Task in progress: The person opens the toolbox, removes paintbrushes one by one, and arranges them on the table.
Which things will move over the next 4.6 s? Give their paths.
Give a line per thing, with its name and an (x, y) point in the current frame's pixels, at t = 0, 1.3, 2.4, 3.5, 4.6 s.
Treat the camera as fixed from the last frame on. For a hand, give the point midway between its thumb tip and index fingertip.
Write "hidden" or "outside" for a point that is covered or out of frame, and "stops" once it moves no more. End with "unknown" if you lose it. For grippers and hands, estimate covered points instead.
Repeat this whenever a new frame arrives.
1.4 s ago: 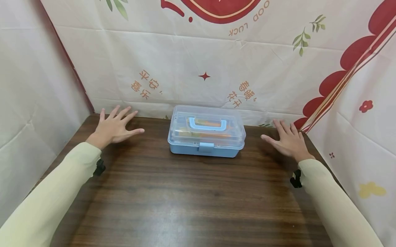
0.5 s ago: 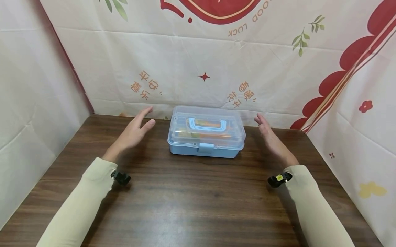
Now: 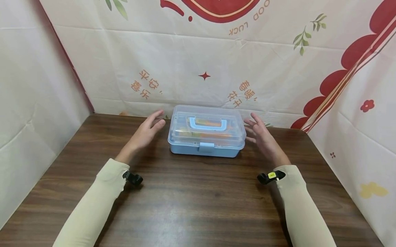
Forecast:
blue plastic toolbox with clear lid: (207, 132) (207, 131) (207, 132) (206, 143) (205, 146)
left hand: (170, 115) (175, 122) (176, 120) (172, 126) (172, 132)
right hand: (258, 117) (248, 131) (250, 128) (250, 132) (248, 136)

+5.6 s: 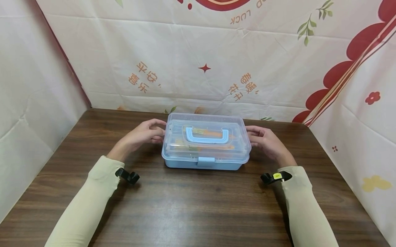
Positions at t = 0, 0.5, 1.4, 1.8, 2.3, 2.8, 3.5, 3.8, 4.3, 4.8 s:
left hand: (171, 128) (171, 128) (171, 128) (171, 128) (172, 124) (175, 120) stops
right hand: (250, 132) (259, 123) (225, 149) (215, 170) (218, 178) (218, 173) (217, 166) stops

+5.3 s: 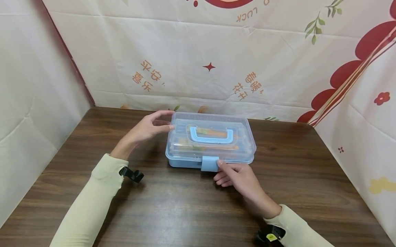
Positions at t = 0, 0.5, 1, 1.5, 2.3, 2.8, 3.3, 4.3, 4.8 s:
left hand: (180, 120) (179, 120) (180, 120) (179, 120) (180, 121) (180, 120) (180, 120) (175, 135) (175, 139)
right hand: (223, 167) (224, 168) (224, 173) (223, 180) (221, 177) (239, 155) (254, 128) (258, 143) (253, 147)

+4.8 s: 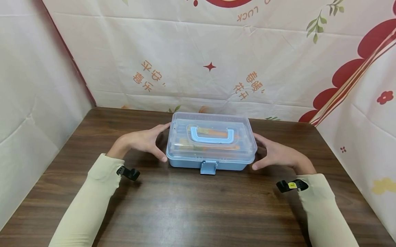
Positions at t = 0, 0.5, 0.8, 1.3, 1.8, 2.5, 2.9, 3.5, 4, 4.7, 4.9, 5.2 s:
left hand: (176, 139) (177, 139) (177, 138) (176, 138) (177, 137) (177, 138) (177, 137) (177, 134) (178, 129) (177, 123) (176, 121) (176, 120)
right hand: (254, 147) (253, 147) (253, 147) (255, 145) (254, 145) (254, 145) (255, 144) (256, 142) (257, 138) (258, 131) stops

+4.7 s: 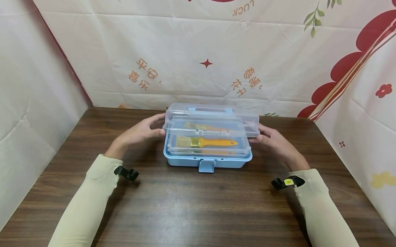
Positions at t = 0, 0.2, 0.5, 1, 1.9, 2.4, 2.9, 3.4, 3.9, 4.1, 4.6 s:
right hand: (256, 128) (256, 127) (254, 130) (254, 124) (255, 123) (254, 123) (253, 123) (254, 119) stops

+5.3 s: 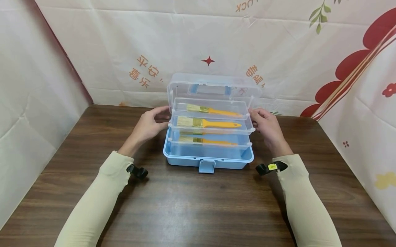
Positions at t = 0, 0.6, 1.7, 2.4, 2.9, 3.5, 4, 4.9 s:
blue plastic toolbox with clear lid: (210, 128) (211, 127) (210, 128) (210, 131) (210, 133) (210, 136) stops
left hand: (177, 114) (176, 115) (176, 115) (177, 119) (177, 122) (176, 124) (176, 126) (176, 127)
right hand: (255, 112) (254, 111) (254, 114) (251, 117) (251, 120) (251, 123) (251, 125) (251, 127)

